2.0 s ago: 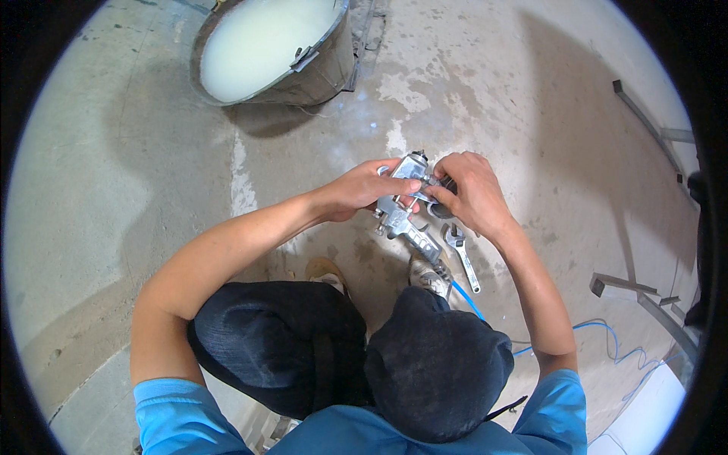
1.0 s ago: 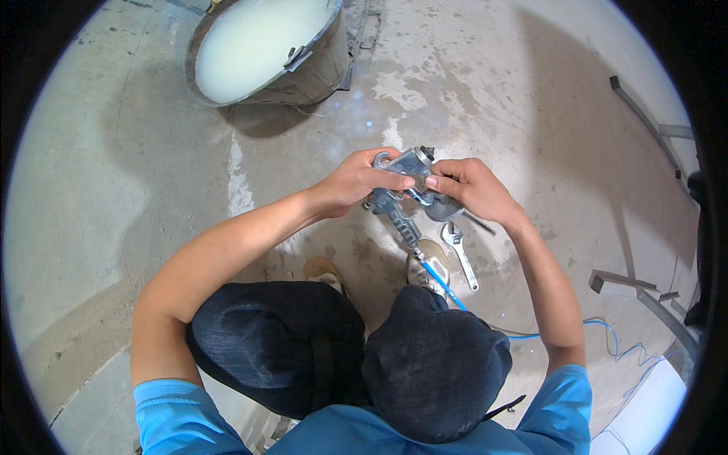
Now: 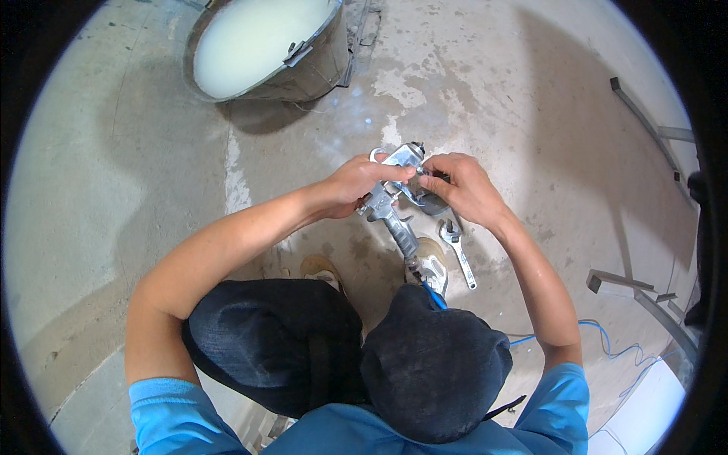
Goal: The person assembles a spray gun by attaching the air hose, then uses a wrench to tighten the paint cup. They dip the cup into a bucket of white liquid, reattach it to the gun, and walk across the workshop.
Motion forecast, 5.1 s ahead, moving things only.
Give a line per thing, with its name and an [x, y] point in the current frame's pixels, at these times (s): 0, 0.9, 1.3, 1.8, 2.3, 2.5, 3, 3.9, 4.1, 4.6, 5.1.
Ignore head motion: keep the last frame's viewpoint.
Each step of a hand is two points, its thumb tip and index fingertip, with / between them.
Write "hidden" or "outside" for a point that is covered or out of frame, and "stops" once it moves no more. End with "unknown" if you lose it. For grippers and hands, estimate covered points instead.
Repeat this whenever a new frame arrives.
silver spray gun with cup lid and air hose: [392, 188] [390, 187] [393, 184] [383, 176] [382, 171] [382, 171] [395, 174] [403, 181] [404, 183] [414, 179] [408, 173]
silver adjustable wrench: [458, 250] [458, 250] [458, 250] [466, 249] [471, 249] [509, 197] [494, 162] [497, 164] [495, 163] [484, 168] [467, 169]
left hand: [412, 171]/[410, 176] [405, 179]/[412, 180] [406, 177]/[412, 175] [401, 152]/[401, 160] [398, 145]/[399, 157] [400, 134]/[397, 159] [420, 137]/[415, 160] [433, 159]/[417, 174] [435, 165]/[422, 177] [445, 160]/[432, 183] [434, 152]/[424, 177]
right hand: [423, 187]/[434, 180] [419, 191]/[429, 192] [419, 182]/[430, 182] [475, 189]/[484, 190] [469, 252]/[468, 248] [508, 209]/[502, 201] [512, 174]/[493, 153] [516, 175]/[498, 156] [517, 176]/[497, 159] [476, 170]/[463, 161] [453, 180]/[443, 171]

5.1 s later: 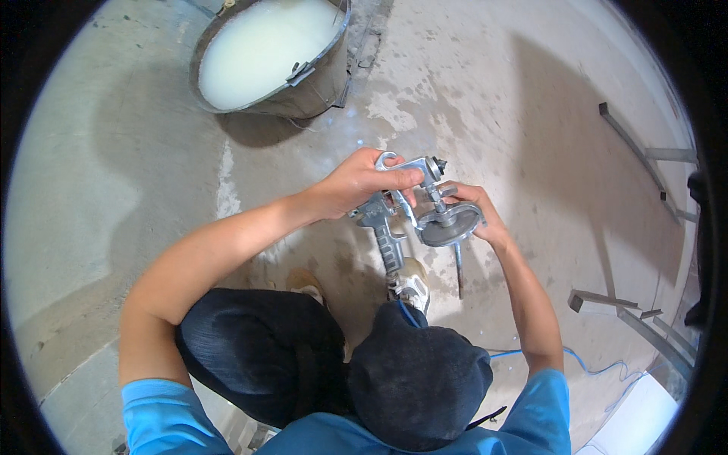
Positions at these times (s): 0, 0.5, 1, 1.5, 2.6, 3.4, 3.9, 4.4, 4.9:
silver spray gun with cup lid and air hose: [397, 195] [393, 188] [398, 193] [399, 197] [398, 201] [397, 208] [396, 201] [377, 149] [269, 2]
silver adjustable wrench: [453, 192] [470, 172] [485, 178] [483, 183] [476, 192] [472, 196] [468, 191] [491, 197] [427, 383]
left hand: [422, 176]/[412, 199] [422, 168]/[414, 180] [423, 171]/[410, 189] [424, 176]/[410, 189] [426, 182]/[411, 190] [421, 196]/[406, 203] [421, 189]/[408, 197] [386, 115]/[374, 139] outside
right hand: [438, 202]/[429, 194] [475, 183]/[468, 175] [503, 185]/[490, 168] [498, 191]/[482, 168] [499, 202]/[478, 186] [494, 204]/[475, 192] [487, 199]/[472, 185] [496, 207]/[494, 192] [303, 33]/outside

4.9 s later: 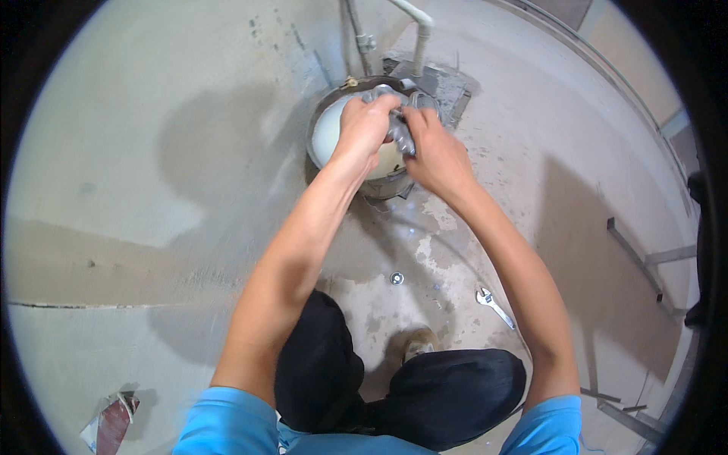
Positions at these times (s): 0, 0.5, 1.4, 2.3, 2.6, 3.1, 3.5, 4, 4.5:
silver spray gun with cup lid and air hose: [398, 117] [392, 90] [391, 112] [389, 105] [392, 100] [392, 117] [387, 119] [383, 121] [387, 114]
left hand: [394, 101]/[395, 106] [328, 83]/[332, 95] [458, 164]/[444, 171] [460, 157]/[448, 173] [402, 112]/[404, 120] [285, 105]/[309, 99] [267, 103]/[297, 89] [273, 97]/[304, 82] [288, 92]/[312, 84]
right hand: [413, 151]/[411, 116] [384, 103]/[385, 107] [388, 125]/[395, 133] [385, 114]/[398, 126] [385, 120]/[395, 131] [395, 125]/[401, 138] [391, 128]/[400, 143] stops

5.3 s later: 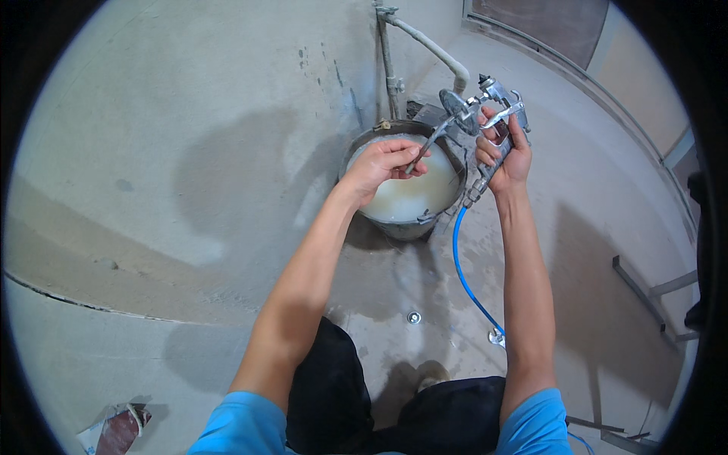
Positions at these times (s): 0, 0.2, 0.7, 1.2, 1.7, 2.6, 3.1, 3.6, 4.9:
silver spray gun with cup lid and air hose: [496, 110] [497, 116] [494, 119] [533, 129] [509, 134] [514, 126] [511, 129] [502, 130] [428, 153]
left hand: [416, 148]/[426, 154] [430, 145]/[443, 151] [462, 131]/[477, 138] [410, 191]/[407, 188] [423, 212]/[422, 208] [425, 216]/[421, 210] [426, 217]/[420, 209] [426, 219]/[421, 211] [392, 177]/[413, 180]
right hand: [514, 117]/[483, 109] [519, 118]/[495, 117] [516, 119]/[502, 127] [536, 129]/[525, 129] [507, 142]/[499, 144] [511, 136]/[502, 139] [511, 136]/[501, 140] [501, 135]/[493, 139] [427, 166]/[428, 174]

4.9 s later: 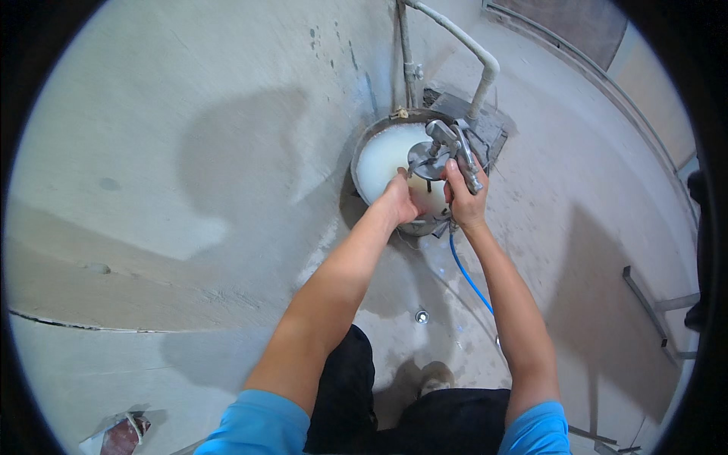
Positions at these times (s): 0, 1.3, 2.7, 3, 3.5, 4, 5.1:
silver spray gun with cup lid and air hose: [450, 148] [418, 173] [459, 128] [476, 120] [479, 128] [471, 129] [459, 139]
left hand: [408, 169]/[429, 174] [309, 114]/[352, 95] [407, 111]/[422, 113] [417, 114]/[433, 120] [423, 120]/[439, 134] [421, 119]/[431, 135] [412, 122]/[422, 141]
right hand: [449, 162]/[449, 170] [419, 185]/[426, 188] [473, 135]/[451, 138] [502, 114]/[466, 126] [512, 109]/[465, 132] [525, 110]/[459, 129] [501, 118]/[459, 134]

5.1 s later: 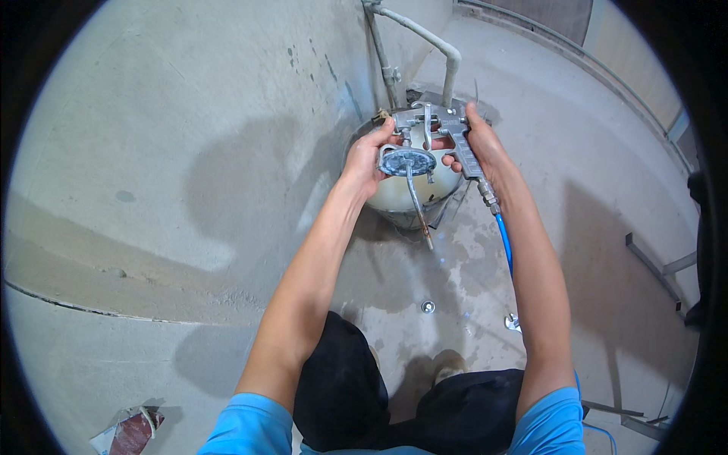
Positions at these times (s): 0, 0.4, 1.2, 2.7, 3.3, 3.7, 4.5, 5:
silver spray gun with cup lid and air hose: [433, 129] [432, 128] [444, 102] [486, 236] [480, 238] [497, 251] stops
silver adjustable wrench: [514, 324] [514, 324] [514, 324] [522, 336] [507, 341] [474, 327] [471, 319] [468, 308]
left hand: [388, 119]/[401, 136] [390, 117]/[402, 137] [399, 121]/[412, 121] [488, 223]/[479, 227] [479, 224]/[472, 231] [495, 247]/[484, 248] [492, 248]/[482, 249] [483, 238]/[476, 245]
right hand: [470, 103]/[434, 125] [455, 101]/[432, 126] [473, 86]/[445, 107] [519, 339]/[522, 331] [504, 341]/[505, 337] [477, 306]/[473, 309] [474, 302]/[470, 307] [470, 295]/[472, 295]

